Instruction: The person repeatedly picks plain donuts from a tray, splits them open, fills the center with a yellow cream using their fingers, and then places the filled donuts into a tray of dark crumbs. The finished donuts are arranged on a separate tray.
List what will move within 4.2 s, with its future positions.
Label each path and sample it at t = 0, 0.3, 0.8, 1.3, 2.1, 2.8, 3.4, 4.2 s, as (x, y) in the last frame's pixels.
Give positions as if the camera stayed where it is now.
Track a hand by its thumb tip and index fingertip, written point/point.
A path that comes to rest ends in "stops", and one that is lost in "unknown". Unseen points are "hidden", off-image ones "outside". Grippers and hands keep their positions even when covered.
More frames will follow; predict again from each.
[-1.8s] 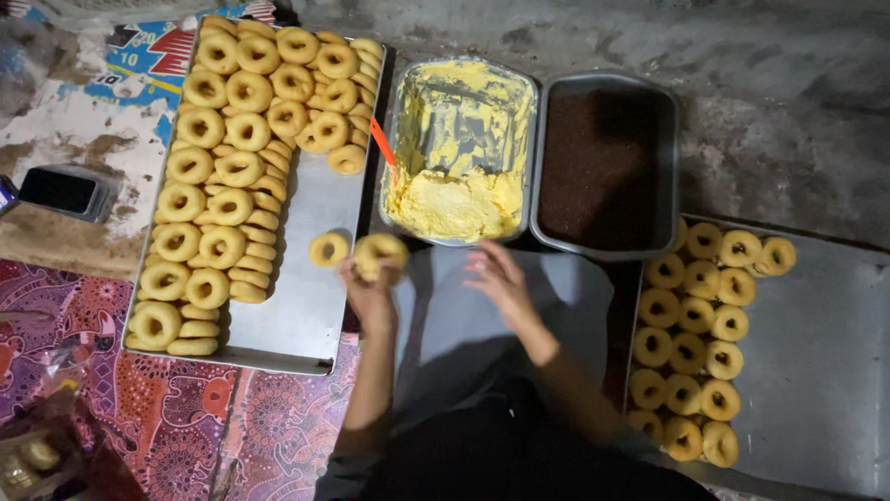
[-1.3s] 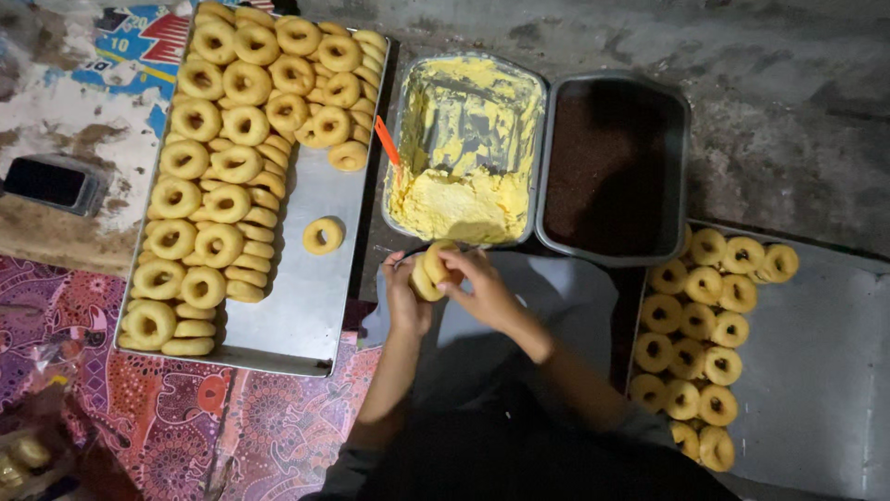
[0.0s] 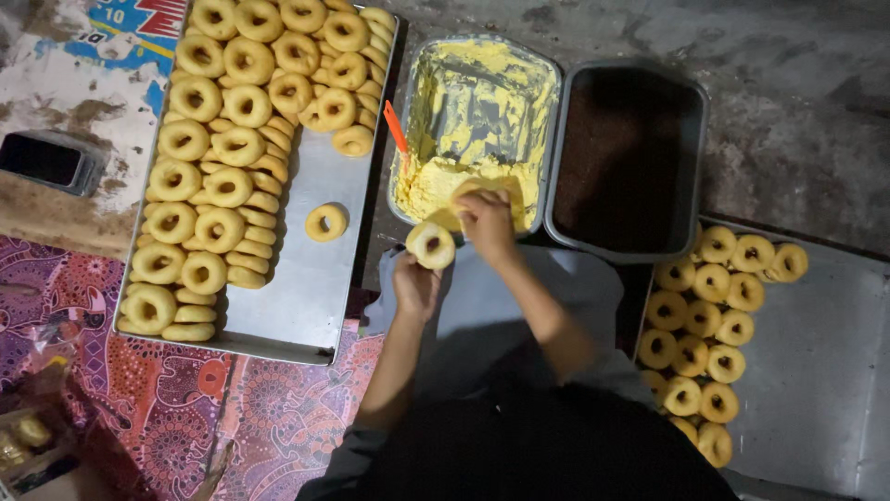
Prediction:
golden ring donut: (431, 246) (417, 247) (428, 240) (445, 236) (472, 237) (550, 206) (581, 164) hidden
golden ring donut: (473, 196) (425, 235) (443, 217) (466, 219) (504, 215) (624, 183) (637, 176) (781, 266)
left hand: (411, 250)/(424, 234) (395, 243)/(420, 227) (404, 241)/(422, 224) (425, 238)/(445, 221) (446, 238)/(468, 222) (538, 201)/(550, 197) (564, 160)/(577, 157) (580, 205)/(579, 169)
right hand: (458, 217)/(454, 203) (436, 246)/(432, 231) (446, 233)/(442, 217) (459, 232)/(459, 211) (494, 246)/(493, 224) (616, 194)/(615, 179) (648, 184)/(649, 166) (794, 268)/(785, 256)

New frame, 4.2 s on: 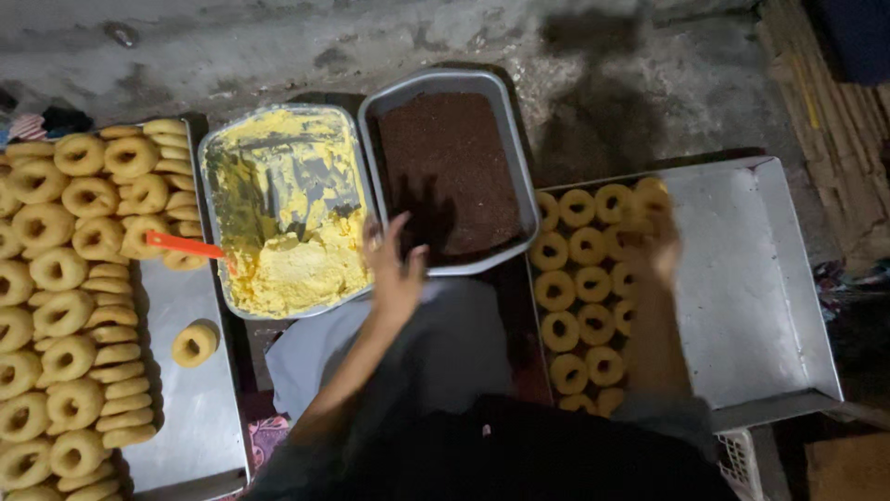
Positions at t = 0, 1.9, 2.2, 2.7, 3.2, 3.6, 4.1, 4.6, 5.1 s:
golden ring donut: (648, 213) (659, 247) stops
golden ring donut: (193, 344) (290, 392) (294, 412) (289, 452) (258, 438) (249, 404) (267, 365) (269, 362) (328, 330)
golden ring donut: hidden (303, 354) (363, 355) (365, 432) (277, 416) (294, 303) (298, 295) (277, 326) (342, 295)
left hand: (418, 251)/(398, 219) (290, 380)/(273, 369) (298, 399)/(279, 376) (269, 434)/(299, 398) (230, 417)/(256, 388) (226, 400)/(255, 376) (252, 367)/(268, 343) (264, 370)/(271, 345) (324, 334)/(334, 311)
right hand: (657, 214)/(647, 202) (378, 350)/(374, 322) (374, 350)/(356, 342) (369, 420)/(334, 421) (284, 460)/(263, 441) (285, 327)/(267, 319) (283, 326)/(270, 315) (265, 361)/(252, 346) (345, 322)/(336, 310)

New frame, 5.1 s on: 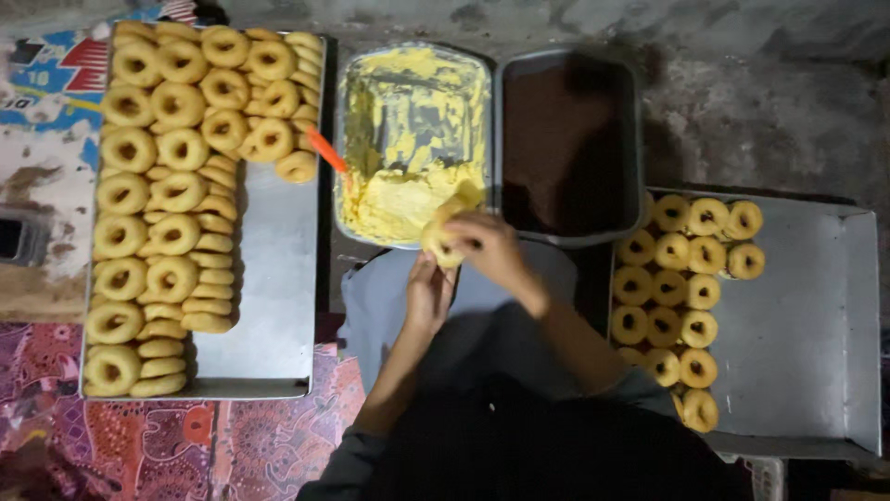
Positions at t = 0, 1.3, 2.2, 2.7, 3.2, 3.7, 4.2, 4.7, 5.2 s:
golden ring donut: (441, 245) (567, 175) hidden hidden hidden hidden hidden hidden hidden
golden ring donut: (451, 220) (579, 160) (731, 296) stops
golden ring donut: hidden hidden hidden hidden (213, 324) (236, 308) (399, 307) (367, 285) (355, 269)
golden ring donut: hidden hidden hidden hidden (212, 309) (227, 298) (413, 291) (378, 275) (353, 259)
left hand: (429, 250)/(440, 233) (555, 167)/(569, 162) (242, 334)/(225, 326) (218, 284)/(155, 310) (201, 320)/(192, 340) (214, 288)/(211, 320) (402, 307)/(379, 287) (341, 277)/(355, 268) (329, 263)/(355, 250)
right hand: (455, 243)/(452, 228) (603, 165)/(615, 154) (738, 287)/(729, 278) (770, 290)/(795, 293) (589, 262)/(600, 254) (477, 280)/(479, 267) (420, 284)/(415, 271) (384, 294)/(376, 272) (366, 273)/(354, 260)

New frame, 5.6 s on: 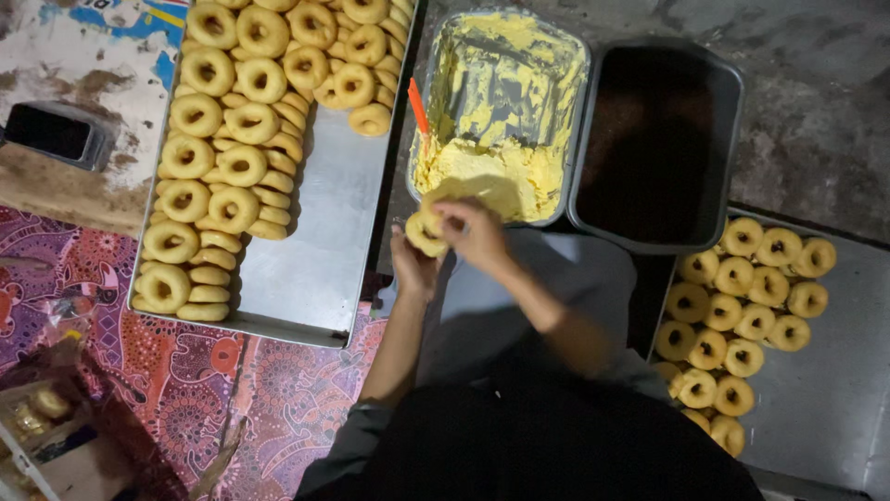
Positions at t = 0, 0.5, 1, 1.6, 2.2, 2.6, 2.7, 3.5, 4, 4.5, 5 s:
golden ring donut: (426, 234) (425, 234) (420, 237) (468, 239) (494, 246) (510, 268) (521, 275) (544, 272) (539, 249) (609, 198) (606, 185)
golden ring donut: (441, 209) (440, 218) (458, 213) (526, 221) (621, 217) (635, 267) (640, 276) (683, 297) (668, 243) (662, 183) (684, 180)
left hand: (400, 234)/(424, 221) (401, 233)/(426, 219) (399, 237)/(414, 224) (442, 231)/(464, 219) (475, 236)/(506, 225) (490, 255)/(511, 260) (500, 262)/(526, 264) (515, 257)/(545, 247) (515, 238)/(542, 228) (594, 210)/(604, 193) (583, 187)/(597, 182)
right hand: (446, 228)/(439, 211) (443, 233)/(441, 216) (455, 232)/(453, 215) (500, 230)/(500, 212) (625, 218)/(613, 197) (640, 258)/(614, 238) (640, 275)/(616, 243) (647, 296)/(653, 257) (612, 255)/(647, 233) (652, 191)/(652, 181) (665, 201)/(667, 189)

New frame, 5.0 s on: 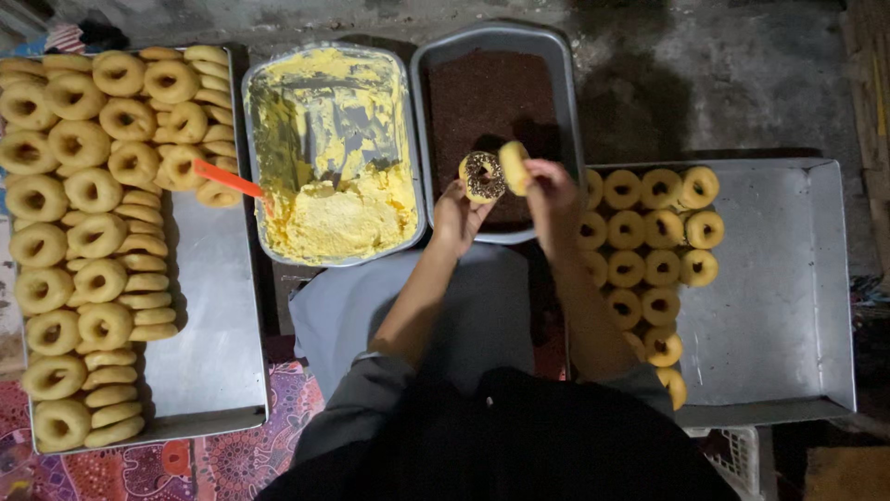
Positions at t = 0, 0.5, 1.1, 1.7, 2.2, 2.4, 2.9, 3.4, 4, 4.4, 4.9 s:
golden ring donut: (481, 175) (536, 183) hidden hidden hidden hidden hidden hidden hidden hidden hidden
golden ring donut: (515, 167) (551, 175) (709, 306) (695, 310) (684, 313) stops
golden ring donut: (60, 424) (60, 424) (60, 424) (60, 424) (19, 434) (39, 432) (310, 327) (297, 303) (305, 297) (308, 300) (347, 279)
golden ring donut: hidden hidden hidden hidden hidden hidden (316, 332) (287, 268) (302, 257) (296, 262) (393, 240)
left hand: (459, 184)/(473, 174) (503, 186)/(511, 179) (212, 322)/(210, 316) (137, 314)/(91, 345) (22, 421)/(15, 447) (34, 431)/(10, 471) (311, 321)/(310, 305) (268, 303)/(290, 287) (277, 296)/(304, 283) (278, 300)/(300, 282) (319, 272)/(343, 259)
right hand: (528, 180)/(529, 166) (557, 179)/(557, 168) (723, 296)/(716, 287) (713, 280)/(720, 274) (617, 278)/(611, 270) (598, 273)/(596, 270) (341, 317)/(339, 283) (321, 270)/(299, 259) (325, 254)/(308, 241) (312, 262)/(298, 249) (421, 239)/(415, 223)

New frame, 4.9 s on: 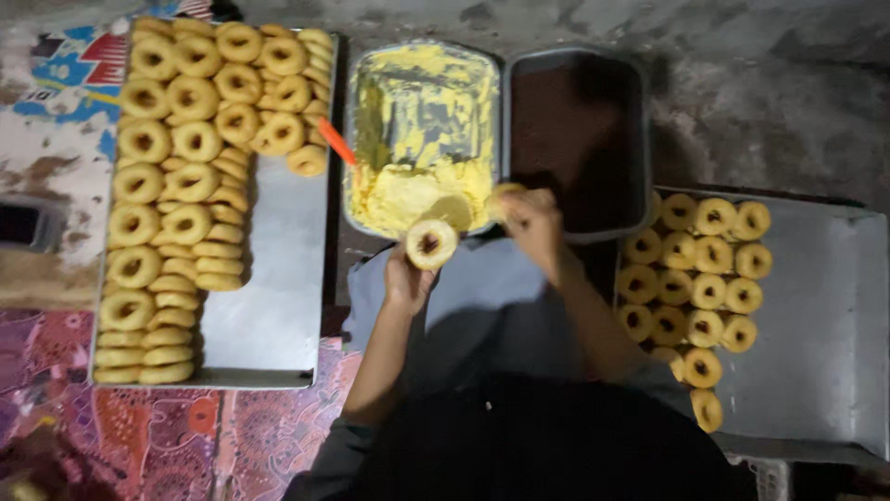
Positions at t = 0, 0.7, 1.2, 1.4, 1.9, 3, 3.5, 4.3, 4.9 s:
golden ring donut: (431, 244) (533, 133) (568, 171) hidden hidden hidden hidden hidden hidden
golden ring donut: (506, 202) (600, 176) (603, 147) (667, 197) (746, 371) (720, 377) stops
golden ring donut: hidden hidden hidden hidden hidden (390, 282) (370, 280) (378, 262) (378, 255)
golden ring donut: hidden hidden hidden hidden hidden (413, 272) (378, 257) (391, 217) (405, 211)
left hand: (404, 234)/(426, 227) (523, 143)/(529, 138) (551, 163)/(565, 161) (559, 178)/(568, 168) (369, 253)/(371, 253) (395, 286)/(360, 280) (348, 274)/(365, 268) (355, 262)/(371, 248) (353, 259)/(372, 241)
right hand: (509, 216)/(507, 200) (605, 183)/(596, 170) (609, 161)/(613, 153) (655, 217)/(670, 203) (766, 359)/(758, 356) (431, 279)/(432, 258) (388, 279)/(376, 268) (391, 238)/(383, 223) (398, 226)/(393, 211)

